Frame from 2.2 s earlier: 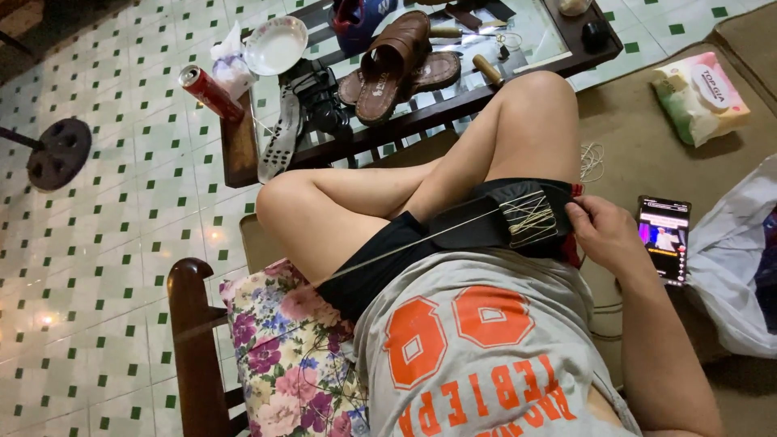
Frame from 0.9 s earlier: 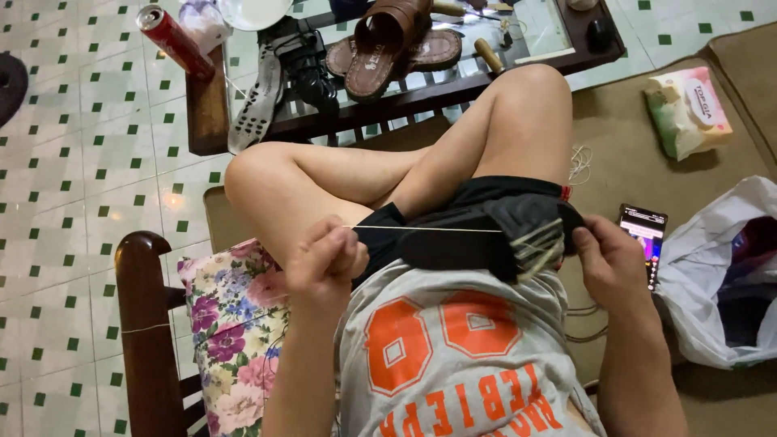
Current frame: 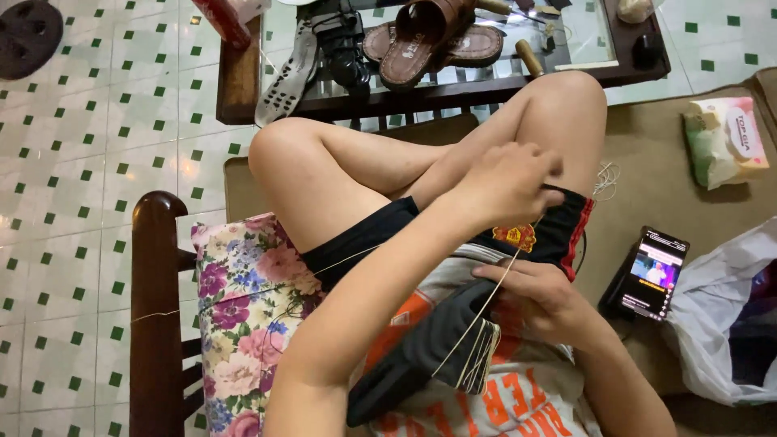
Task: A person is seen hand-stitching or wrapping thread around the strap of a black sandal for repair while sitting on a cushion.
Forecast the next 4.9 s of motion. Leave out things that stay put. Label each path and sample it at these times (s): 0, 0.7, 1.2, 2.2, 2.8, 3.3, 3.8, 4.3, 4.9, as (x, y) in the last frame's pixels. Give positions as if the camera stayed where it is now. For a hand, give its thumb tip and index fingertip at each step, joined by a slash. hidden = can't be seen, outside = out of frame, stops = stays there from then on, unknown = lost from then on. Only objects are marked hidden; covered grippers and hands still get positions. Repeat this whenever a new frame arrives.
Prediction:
black slide sandal: (431, 346) (422, 317) (421, 310) (422, 317) (436, 308) (449, 305) (444, 297) (435, 295) (443, 298)
cream thread: (476, 352) (458, 329) (446, 330) (460, 343) (457, 339) (465, 337) (462, 329) (455, 327) (437, 337)
left hand: (562, 193)/(551, 178) (422, 383)/(424, 327) (409, 286)/(471, 292) (446, 317)/(456, 316) (439, 323)/(444, 317) (433, 331)/(459, 306) (445, 330)/(464, 305) (448, 325)/(448, 319) (390, 323)/(378, 339)
right hand: (503, 292)/(476, 272) (504, 287)/(485, 261) (505, 296)/(491, 269) (483, 304)/(479, 288) (501, 320)/(499, 314) (494, 320)/(491, 306) (495, 318)/(487, 308) (498, 299)/(482, 307) (504, 296)/(496, 316)

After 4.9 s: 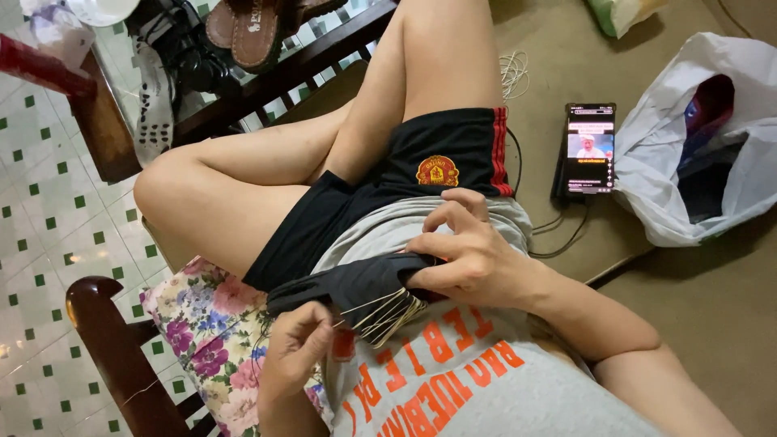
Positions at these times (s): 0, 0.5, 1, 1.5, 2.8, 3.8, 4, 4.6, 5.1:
black slide sandal: (354, 286) (356, 285) (359, 276) (349, 276) (369, 266) (348, 281) (347, 286) (289, 314) (344, 300)
cream thread: (382, 316) (397, 305) (424, 278) (408, 281) (408, 278) (386, 295) (379, 300) (376, 313) (374, 324)
left hand: (326, 326)/(325, 343) (61, 416)/(85, 422) outside outside (341, 319)/(328, 330) unknown
right hand: (415, 257)/(415, 280) (415, 264)/(419, 276) (417, 258)/(418, 267) (411, 260)/(417, 262) (426, 253)/(427, 251) (405, 254)/(402, 260) (412, 256)/(413, 268) (409, 292)/(385, 249) (419, 266)/(415, 286)

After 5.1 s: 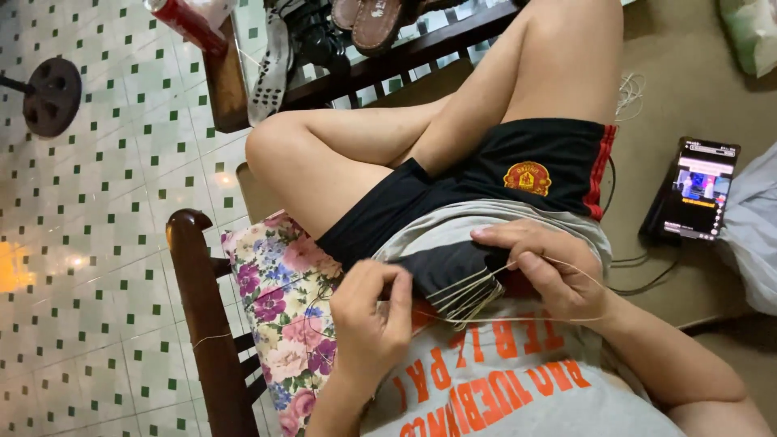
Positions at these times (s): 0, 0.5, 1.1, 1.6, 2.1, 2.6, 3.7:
black slide sandal: (439, 269) (420, 269) (436, 266) (440, 260) (443, 258) (441, 253) (442, 250)
cream thread: (466, 297) (457, 296) (457, 297) (458, 291) (467, 283) (472, 271) (461, 268)
left hand: (404, 272)/(410, 285) (448, 290)/(468, 266) (443, 296)/(475, 257) (457, 295)/(479, 259) (404, 304)/(391, 312) (77, 367)/(115, 341) (408, 284)/(409, 283)
right hand: (525, 253)/(511, 273) (517, 256)/(504, 277) (496, 270)/(509, 270) (488, 271)/(508, 277) (507, 252)/(515, 258) (507, 246)/(519, 246) (507, 246)/(520, 245)

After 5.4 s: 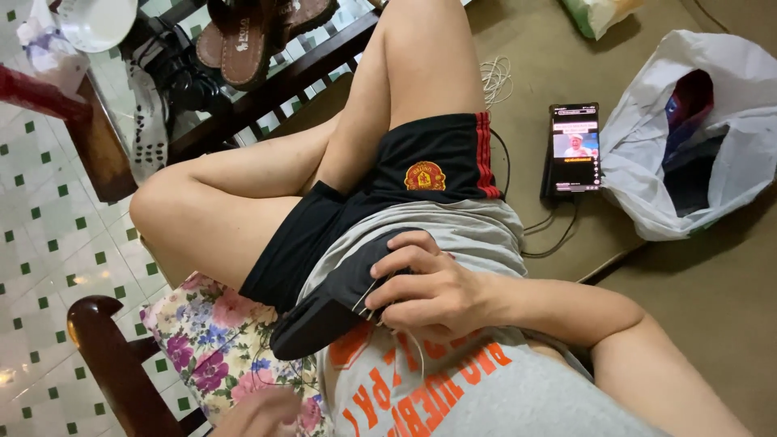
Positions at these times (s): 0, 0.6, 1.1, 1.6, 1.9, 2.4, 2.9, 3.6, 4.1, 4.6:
black slide sandal: (346, 295) (329, 284) (332, 270) (222, 305) (231, 326) (258, 324) (263, 323) (289, 315) (303, 310) (310, 306)
cream thread: (370, 306) (357, 290) (358, 288) (326, 259) (291, 308) (288, 336) (296, 328) (323, 316) (334, 323) (339, 323)
left hand: (313, 434)/(315, 397) (352, 288)/(374, 251) (350, 294)/(377, 242) (234, 325)/(256, 263) (245, 346)/(269, 285) (273, 342)/(294, 287) (259, 337)/(300, 284) (306, 331)/(323, 298) (332, 336)/(338, 293) (345, 332)/(346, 295)
right hand: (394, 326)/(391, 323) (386, 331)/(389, 327) (451, 285)/(445, 278) (579, 25)/(575, 29) (409, 189)/(405, 161) (327, 307)/(329, 302) (337, 307)/(341, 301) (341, 273)/(343, 267) (348, 287)/(355, 281) (353, 281)/(349, 253)

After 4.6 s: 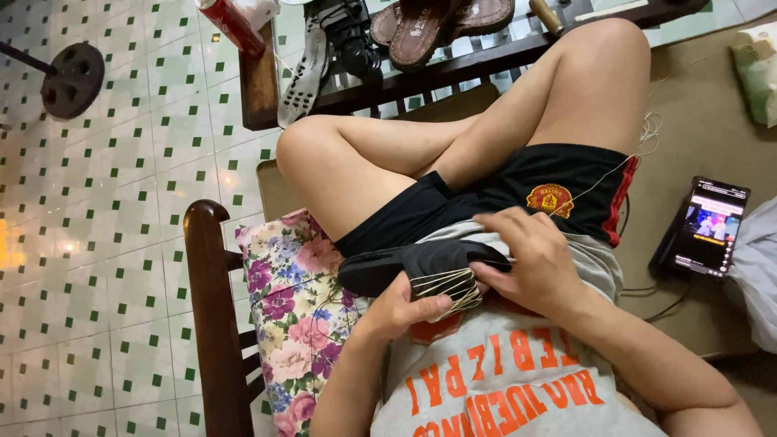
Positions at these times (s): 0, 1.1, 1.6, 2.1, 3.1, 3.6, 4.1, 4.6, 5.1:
black slide sandal: (425, 267) (481, 234) (468, 233) (462, 246) (472, 277) (463, 313) (450, 318) (427, 310) (425, 306)
cream thread: (447, 291) (509, 267) hidden hidden (487, 312) (503, 344) (517, 351) (458, 321) (461, 327)
left hand: (454, 301)/(462, 269) (229, 313)/(229, 319) unknown
right hand: (469, 261)/(477, 233) (547, 241)/(539, 219) (529, 236)/(518, 211) (505, 221)/(486, 204) (536, 303)/(487, 255) (716, 193)/(684, 214) (668, 203)/(675, 201) (500, 311)/(461, 264) (518, 287)/(513, 269)

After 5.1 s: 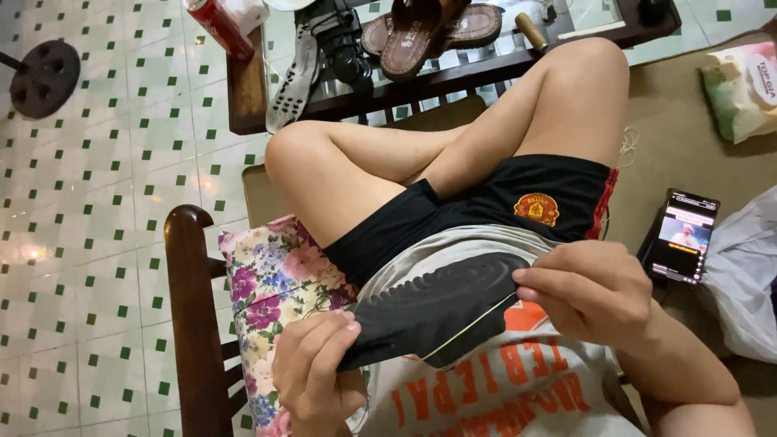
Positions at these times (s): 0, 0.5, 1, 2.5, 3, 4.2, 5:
black slide sandal: (431, 310) (440, 309) (439, 301) (476, 302) (471, 310) (463, 305) (455, 305)
cream thread: (467, 331) (471, 333) (468, 328) (499, 334) (493, 339) (493, 331) (483, 338)
left hand: (335, 342)/(353, 324) (345, 352)/(361, 328) (352, 320)/(362, 303) (483, 376)/(509, 295) (484, 381)/(510, 318) (377, 353)/(379, 375) (265, 314)/(302, 294)
right hand: (524, 290)/(519, 273) (529, 294)/(530, 297) (544, 286)/(551, 300) (544, 292)/(552, 286) (523, 301)/(530, 314) (534, 292)/(535, 311) (524, 307)/(500, 302)

